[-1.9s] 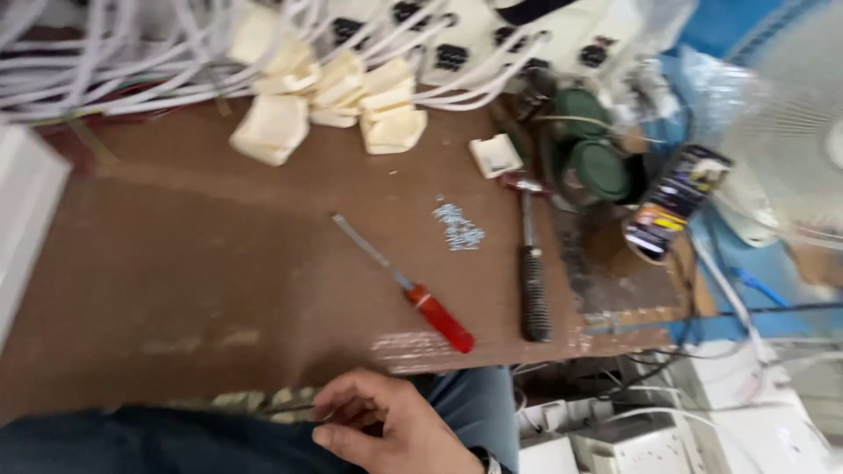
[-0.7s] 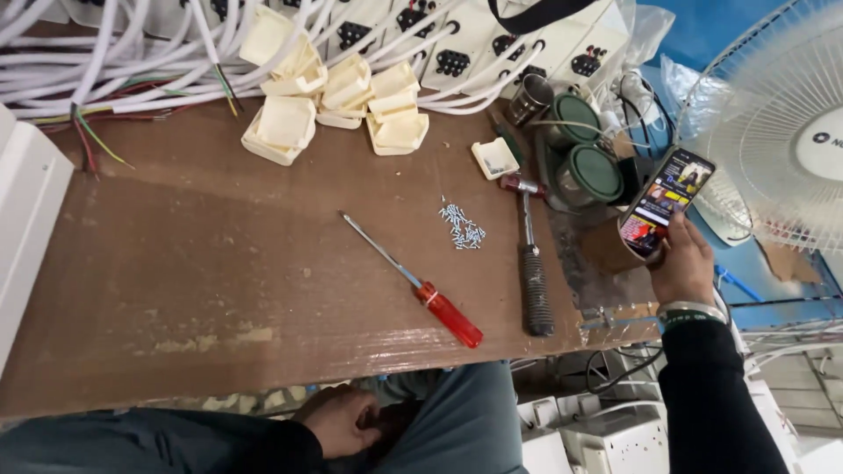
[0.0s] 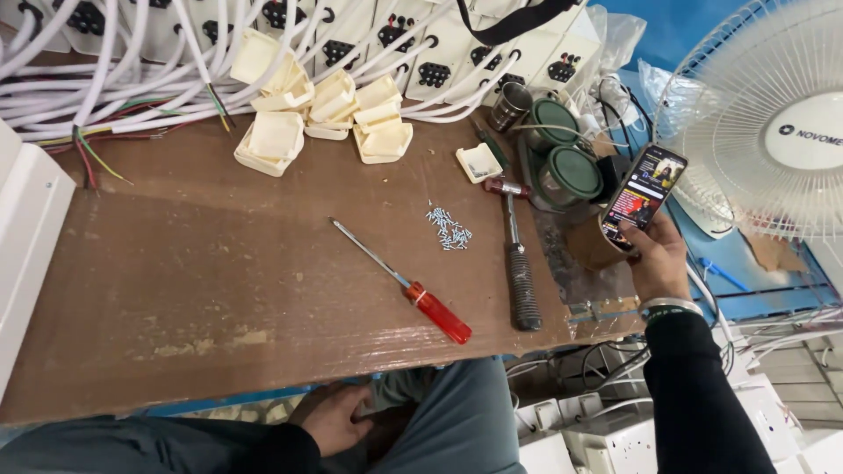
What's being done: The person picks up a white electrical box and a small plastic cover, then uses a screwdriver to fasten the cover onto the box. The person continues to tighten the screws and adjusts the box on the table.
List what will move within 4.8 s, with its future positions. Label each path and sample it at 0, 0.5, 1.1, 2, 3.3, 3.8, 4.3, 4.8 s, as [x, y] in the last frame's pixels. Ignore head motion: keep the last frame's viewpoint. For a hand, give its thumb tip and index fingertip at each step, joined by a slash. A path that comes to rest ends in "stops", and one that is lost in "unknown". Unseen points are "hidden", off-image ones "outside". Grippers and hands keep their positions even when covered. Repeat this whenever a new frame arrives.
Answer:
left hand: [369, 431]/[366, 410] [366, 424]/[361, 409] [371, 427]/[365, 414] [373, 426]/[368, 411] [348, 443]/[362, 423] unknown
right hand: [628, 228]/[636, 206] [641, 219]/[637, 211] [640, 219]/[638, 207] [633, 224]/[637, 206] [424, 319]/[452, 280] unknown

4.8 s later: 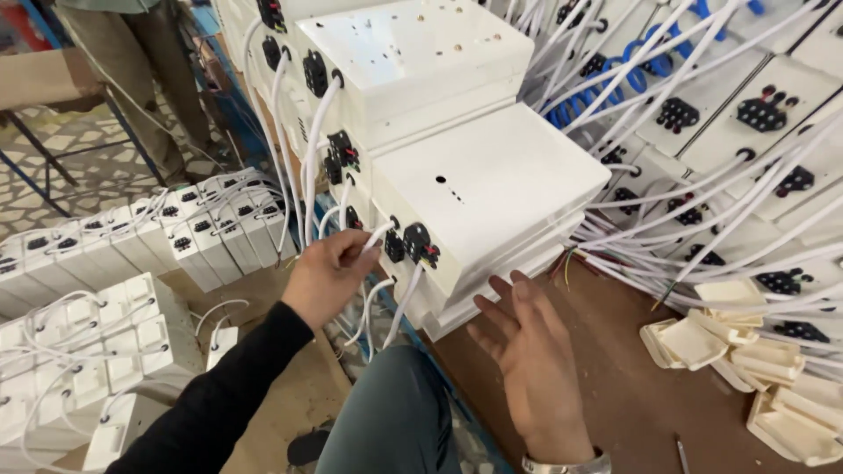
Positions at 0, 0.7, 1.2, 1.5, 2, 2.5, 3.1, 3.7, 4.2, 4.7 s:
white electrical box with cable: [485, 195] [593, 247] [688, 371] [686, 365] [705, 376] stops
small cream plastic cover: [803, 428] [803, 428] [803, 428] [803, 428] [803, 428] [803, 428] [803, 428] outside outside outside
red-handled screwdriver: [682, 456] [682, 456] [682, 456] [682, 456] [682, 456] [682, 456] [682, 456] [682, 456] [682, 456] outside
left hand: [381, 258]/[371, 238] [492, 378]/[501, 341] outside outside [422, 453]/[446, 418] outside outside outside outside outside
right hand: [533, 296]/[515, 279] [687, 294]/[646, 267] [702, 443]/[794, 396] [707, 448]/[786, 403] outside outside outside outside outside outside

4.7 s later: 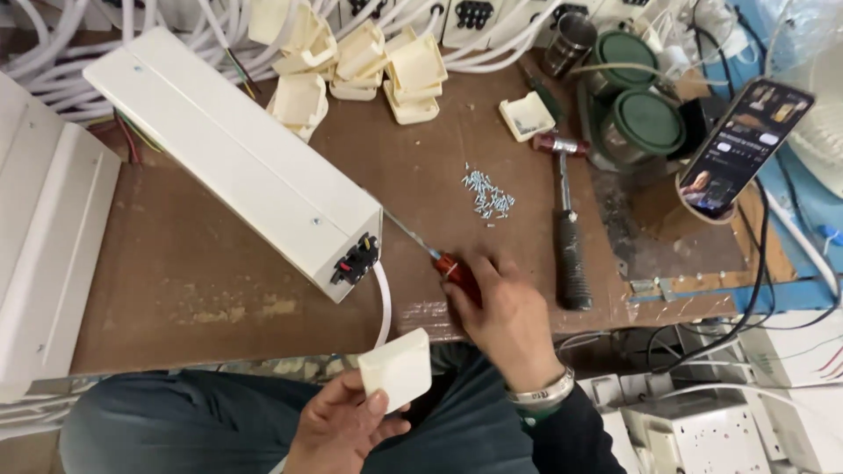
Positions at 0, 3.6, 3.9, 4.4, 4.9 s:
small cream plastic cover: [396, 370] [304, 375] [296, 397] [290, 393] [279, 386]
red-handled screwdriver: [441, 261] [429, 396] stops
left hand: [379, 402]/[379, 381] [250, 335]/[270, 327] [253, 342]/[268, 322] [249, 338]/[268, 331] [238, 334]/[255, 329]
right hand: [459, 291]/[474, 256] [443, 436]/[455, 406] [433, 420]/[444, 392] stops

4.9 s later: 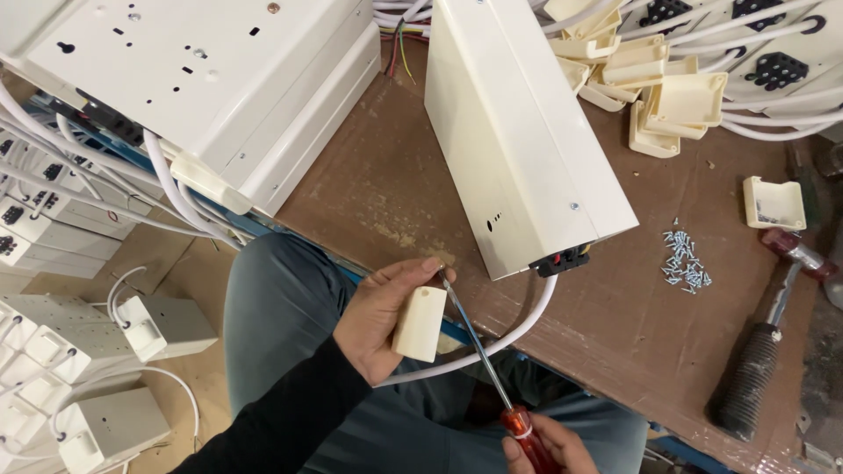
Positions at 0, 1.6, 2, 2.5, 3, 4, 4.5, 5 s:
small cream plastic cover: [420, 323] [396, 240] [416, 254] [434, 269] [462, 284] [363, 326] [357, 310] [358, 285]
red-handled screwdriver: [512, 411] [509, 399] [512, 397] [525, 408] [549, 418] [571, 423] [559, 415] [551, 410]
small silver screw: [441, 273] [432, 254] [445, 262] [457, 273] [471, 276] [503, 282] [482, 279] [468, 278]
left hand: [427, 263]/[440, 267] [397, 263]/[391, 235] [413, 275]/[409, 248] [425, 279]/[433, 270] [448, 298]/[429, 248] [417, 297]/[432, 290] [337, 343]/[369, 290] [367, 337]/[377, 253]
right hand: [511, 434]/[537, 418] [517, 448]/[532, 419] [513, 426]/[529, 398] [531, 437]/[552, 410] [544, 443]/[574, 428] [578, 451]/[589, 435] unknown

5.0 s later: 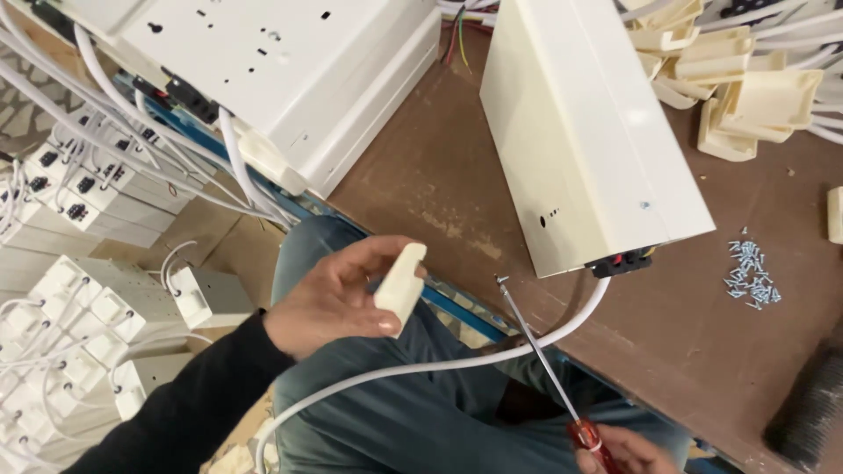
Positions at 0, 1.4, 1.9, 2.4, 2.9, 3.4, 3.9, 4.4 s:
small cream plastic cover: [400, 287] [460, 288] [469, 276] [499, 294] [678, 397] [767, 402] stops
red-handled screwdriver: [580, 424] [565, 415] [572, 407] [591, 415] outside outside outside outside
small silver screw: [502, 279] [483, 264] [493, 250] [517, 244] [660, 316] [759, 348] stops
left hand: [405, 340]/[420, 254] [491, 283]/[502, 243] [484, 248]/[488, 240] [506, 258]/[523, 251] [673, 333]/[693, 357] [758, 338]/[766, 370] [763, 346]/[766, 363] [756, 349]/[762, 367]
right hand: outside/[597, 447] [561, 457]/[587, 426] [571, 451]/[600, 425] [602, 455]/[626, 433] outside outside outside outside

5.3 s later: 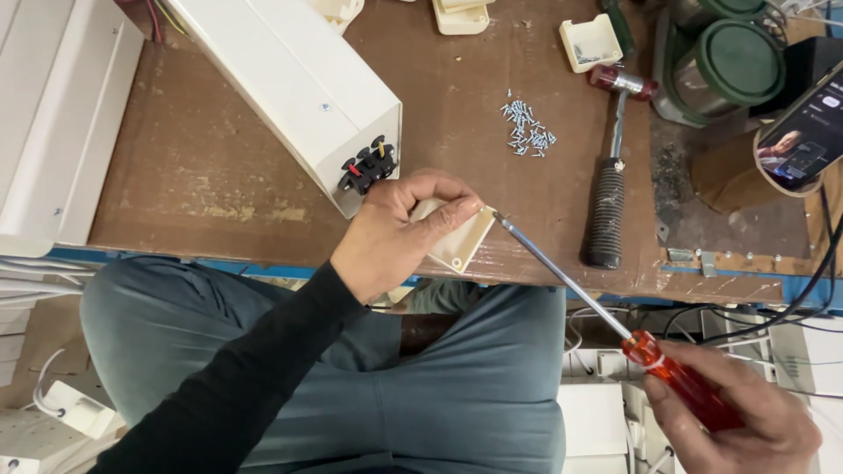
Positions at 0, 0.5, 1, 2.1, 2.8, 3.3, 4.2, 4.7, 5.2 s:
small cream plastic cover: [457, 236] [458, 243] [452, 239] [441, 213] [408, 205] [370, 165] [369, 187] stops
red-handled screwdriver: [632, 340] [627, 342] [628, 328] [608, 335] [561, 316] [532, 275] [533, 297] [540, 304] [530, 299]
small silver screw: [495, 213] [487, 225] [517, 179] [482, 208] [430, 177] hidden hidden hidden hidden
left hand: [469, 207]/[471, 206] [475, 219]/[473, 214] [446, 220]/[466, 203] [433, 226]/[426, 210] [410, 226]/[396, 197] [373, 180]/[372, 174] [451, 222]/[485, 224] [430, 211]/[459, 209] [418, 201]/[448, 198]
right hand: [660, 386]/[671, 346] [647, 383]/[660, 341] [651, 358]/[644, 329] [625, 368]/[638, 331] [570, 343]/[580, 314] [546, 301]/[555, 269] [554, 342]/[562, 298] [557, 347]/[563, 317] [563, 344]/[568, 313]

